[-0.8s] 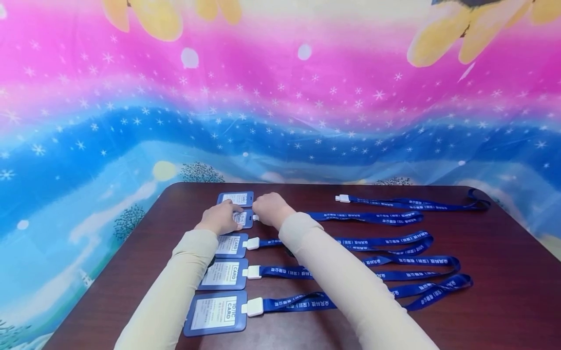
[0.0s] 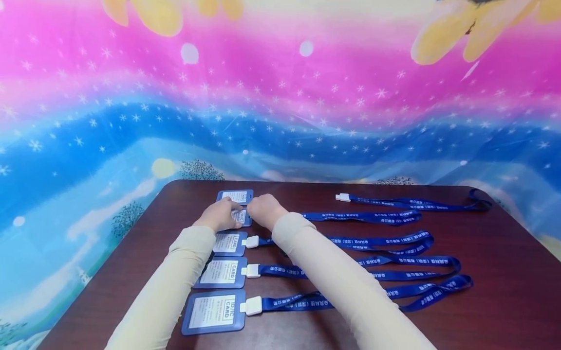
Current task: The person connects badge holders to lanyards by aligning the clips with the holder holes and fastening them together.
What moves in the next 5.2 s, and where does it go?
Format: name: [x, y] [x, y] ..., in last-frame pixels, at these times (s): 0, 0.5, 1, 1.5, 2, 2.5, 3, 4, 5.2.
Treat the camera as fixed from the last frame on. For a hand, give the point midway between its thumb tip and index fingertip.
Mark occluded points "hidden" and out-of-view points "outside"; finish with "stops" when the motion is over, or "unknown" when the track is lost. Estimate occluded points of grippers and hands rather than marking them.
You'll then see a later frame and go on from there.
blue badge holder with card: [235, 196] [235, 196] [235, 196] [235, 196] [235, 196] [235, 196] [235, 196] [238, 196] [250, 198]
left hand: [243, 218] [244, 218] [245, 218] [245, 218] [240, 215] [240, 211] [234, 207] [240, 194] [253, 196]
right hand: [257, 215] [257, 216] [257, 216] [263, 216] [298, 203] [335, 198] [349, 198] [352, 200] [341, 200]

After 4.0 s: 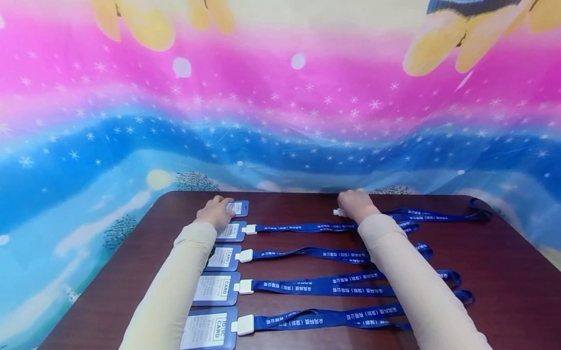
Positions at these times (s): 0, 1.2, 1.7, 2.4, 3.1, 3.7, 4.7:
blue lanyard with white clip: [413, 214] [406, 214] [390, 213] [358, 210] [330, 207] [326, 207] [323, 207]
blue badge holder with card: [232, 208] [245, 210] stops
left hand: [235, 206] [248, 208] stops
right hand: [348, 211] [337, 211] [324, 211] [293, 204] [267, 207] [263, 207] [260, 206]

